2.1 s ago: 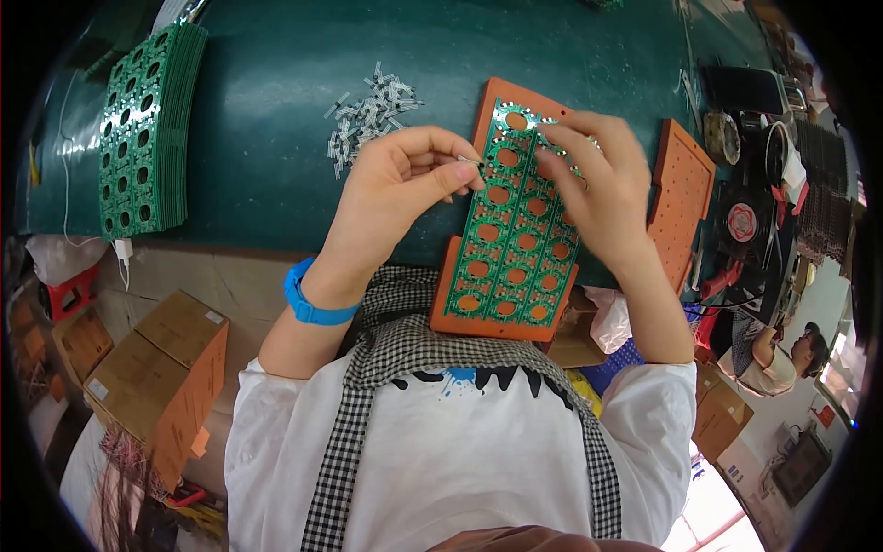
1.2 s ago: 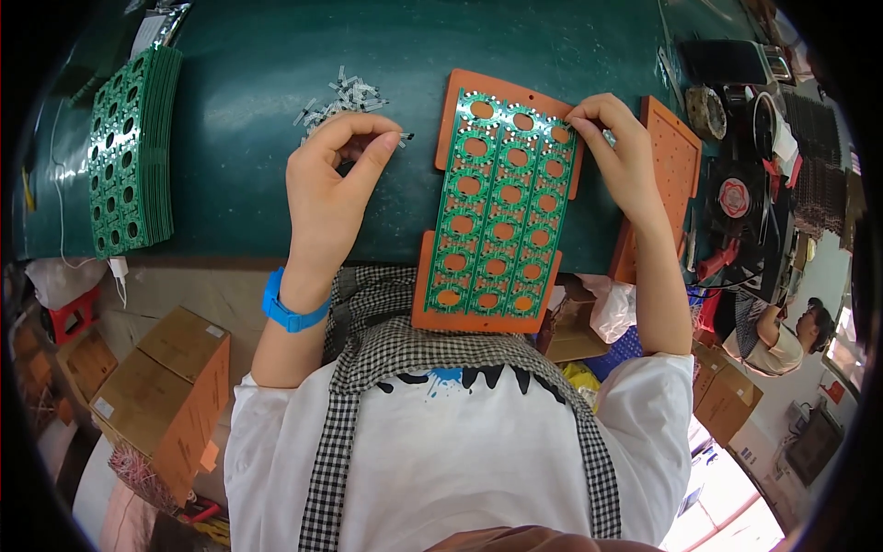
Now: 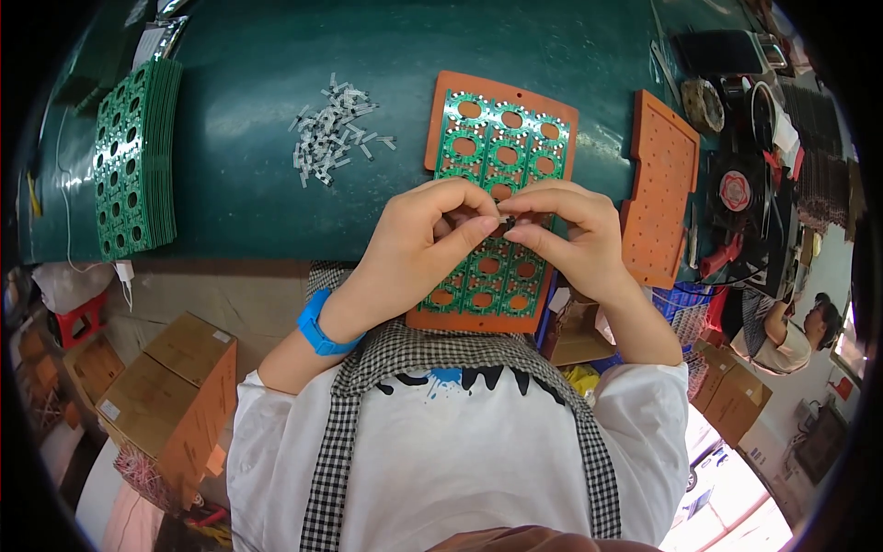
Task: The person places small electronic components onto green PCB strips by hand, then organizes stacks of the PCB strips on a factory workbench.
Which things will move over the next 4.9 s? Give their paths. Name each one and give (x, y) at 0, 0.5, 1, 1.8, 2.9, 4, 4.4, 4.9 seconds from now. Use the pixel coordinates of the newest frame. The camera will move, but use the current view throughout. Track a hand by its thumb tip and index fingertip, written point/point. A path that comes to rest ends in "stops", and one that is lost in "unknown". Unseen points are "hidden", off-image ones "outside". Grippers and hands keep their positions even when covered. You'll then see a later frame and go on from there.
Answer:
small black and silver component: (505, 221) (518, 248) (559, 147) (549, 152) hidden hidden hidden hidden
left hand: (490, 223)/(488, 217) (507, 262)/(502, 252) (471, 226)/(468, 216) (458, 216)/(458, 204) (386, 138)/(381, 131) (470, 229)/(480, 198) (500, 268)/(519, 219) (379, 136)/(373, 128)
right hand: (510, 233)/(504, 207) (522, 245)/(525, 229) (562, 153)/(566, 149) (557, 159)/(562, 147) (556, 186)/(560, 180) (554, 194)/(555, 180) (523, 277)/(522, 259) (551, 216)/(556, 209)

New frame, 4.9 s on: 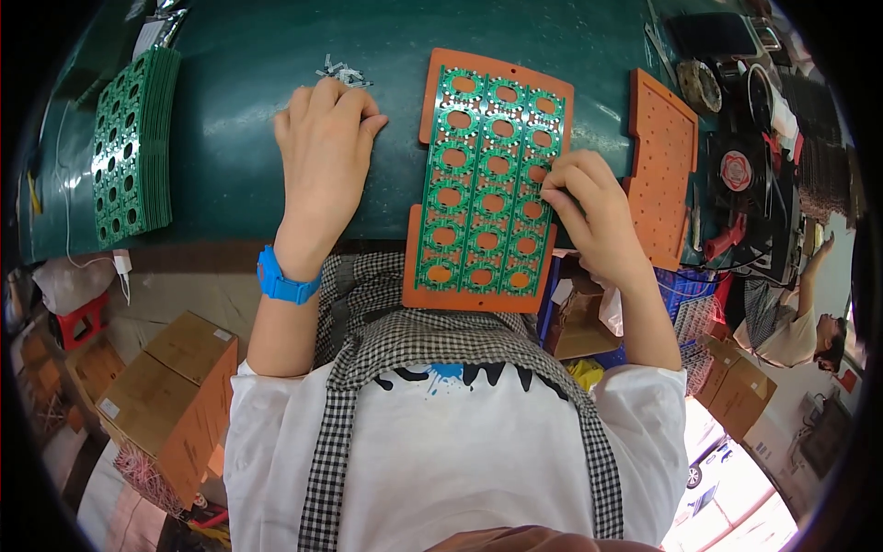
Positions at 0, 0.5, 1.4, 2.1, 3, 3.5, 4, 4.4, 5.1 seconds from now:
left hand: (374, 118)/(367, 109) (422, 150)/(427, 129) (353, 119)/(343, 113) (370, 135)/(375, 118) (467, 203)/(469, 162) (332, 107)/(325, 100) (321, 100)/(315, 99) (317, 103)/(310, 89) (315, 105)/(311, 94)
right hand: (550, 194)/(555, 186) (545, 205)/(550, 193) (545, 234)/(545, 226) (541, 239)/(540, 227) (536, 264)/(542, 258) stops

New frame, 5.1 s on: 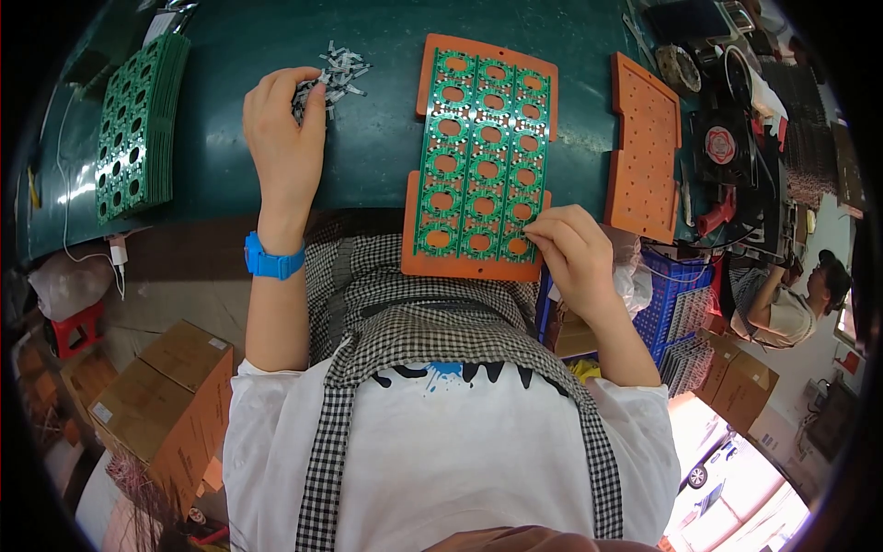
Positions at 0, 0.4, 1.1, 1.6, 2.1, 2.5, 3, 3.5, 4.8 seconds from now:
green PCB strip: (488, 153) (488, 153) (530, 101) (528, 99) (525, 98) (525, 102) outside outside outside
orange jig base plate: (486, 155) (486, 155) (527, 103) (511, 97) stops
orange cover plate: (643, 148) (643, 148) (643, 145) (539, 107) (610, 114) (637, 141) stops
left hand: (318, 86)/(315, 76) (366, 154)/(362, 101) (479, 226)/(492, 122) (442, 154)/(443, 87) (484, 207)/(481, 109) (479, 214)/(495, 116) (443, 199)/(433, 103) (106, 188)/(76, 187) (108, 188)/(81, 188)
right hand: (533, 239)/(535, 227) (533, 246)/(532, 225) (616, 134)/(648, 113) (497, 95)/(538, 48) (576, 103)/(608, 75) (568, 114)/(570, 113) outside outside outside

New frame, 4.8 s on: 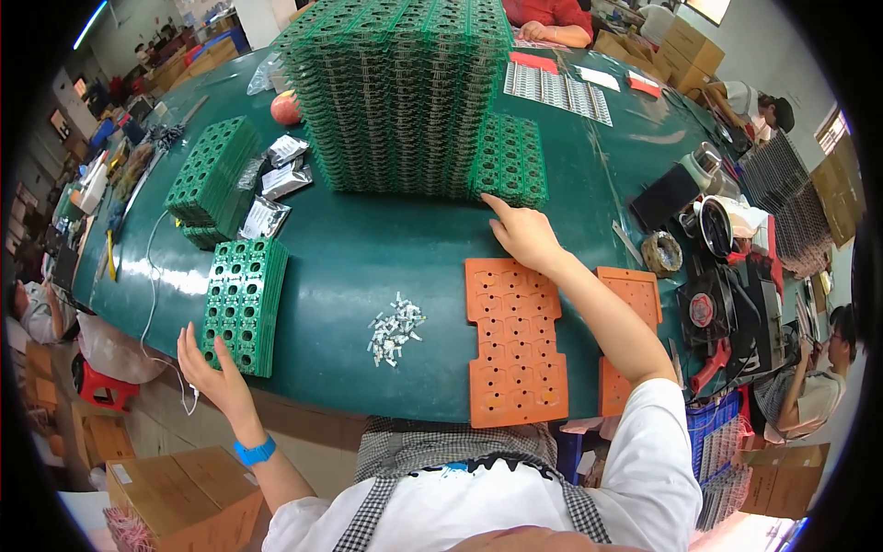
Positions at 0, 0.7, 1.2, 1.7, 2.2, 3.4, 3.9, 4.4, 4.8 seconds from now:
green PCB strip: (239, 304) (239, 304) (239, 304) (239, 304) (239, 304) (239, 304) (242, 302) (480, 348) (522, 338)
left hand: (214, 337)/(188, 323) (208, 343)/(186, 328) (213, 345)/(190, 329) (216, 355)/(194, 341) (216, 360)/(196, 347) (231, 326)/(207, 319) (214, 318)/(203, 315) (432, 389)/(420, 371) (421, 331)/(398, 291)
right hand: (497, 223)/(490, 196) (545, 160)/(546, 158) (489, 205)/(483, 206) (408, 154)/(397, 151) (354, 44)/(351, 42) (451, 80)/(449, 78) (476, 139)/(468, 132) (532, 354)/(546, 306) (552, 344)/(560, 308)

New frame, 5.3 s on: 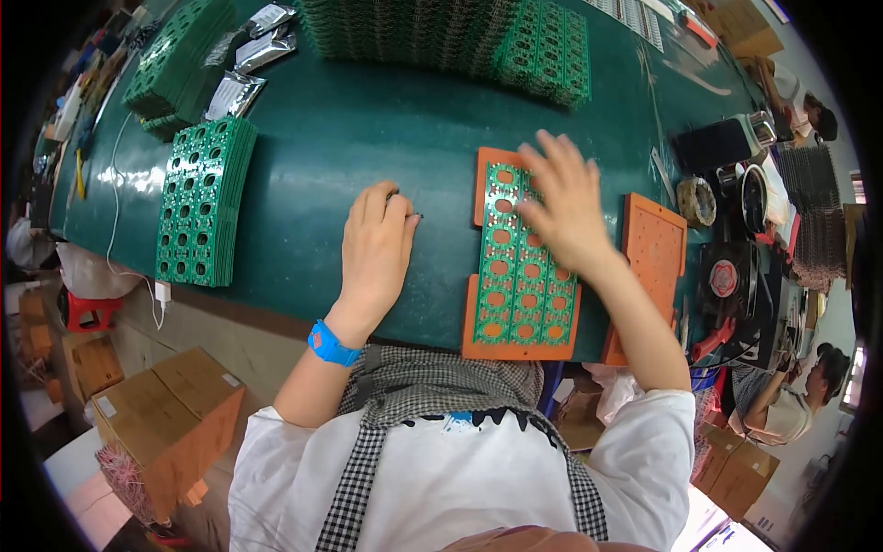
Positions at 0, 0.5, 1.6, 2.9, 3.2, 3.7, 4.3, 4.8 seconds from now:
orange jig base plate: (526, 255) (517, 284) (518, 286) stops
green PCB strip: (528, 254) (520, 288) (521, 288) (519, 295) stops
small black and silver component: hidden hidden (467, 239) (471, 252) (479, 266) (508, 206) (506, 206) hidden
left hand: (412, 219)/(404, 210) (409, 228)/(407, 214) (458, 241)/(463, 236) (460, 247)/(464, 220) (469, 260)/(476, 237) (464, 256)/(473, 242) (466, 258)/(471, 248) (468, 260)/(472, 251)
right hand: (519, 207)/(527, 156) (481, 302)/(488, 237) (504, 224)/(506, 171) (483, 289)/(494, 249) (487, 265)/(486, 251) (518, 203)/(518, 199) (515, 201)/(517, 197) (501, 249)/(499, 227)

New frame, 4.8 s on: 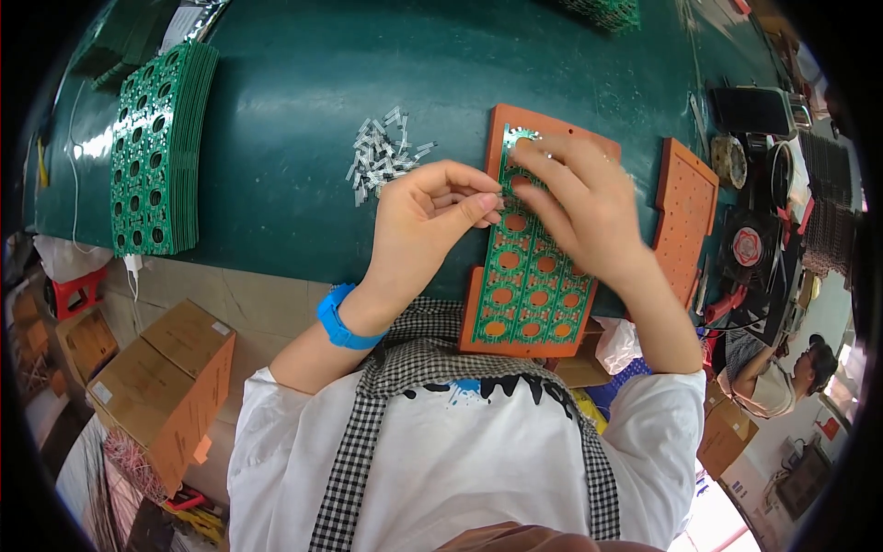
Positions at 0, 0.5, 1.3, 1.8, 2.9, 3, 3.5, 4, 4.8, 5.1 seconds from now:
right hand: (529, 184)/(529, 158) (548, 158)/(543, 148) (540, 177)/(541, 166) (543, 172)/(541, 161) (536, 204)/(537, 190) (544, 202)/(544, 195) (534, 209)/(534, 200) (512, 258)/(514, 242) (518, 245)/(535, 241) (517, 245)/(536, 240)

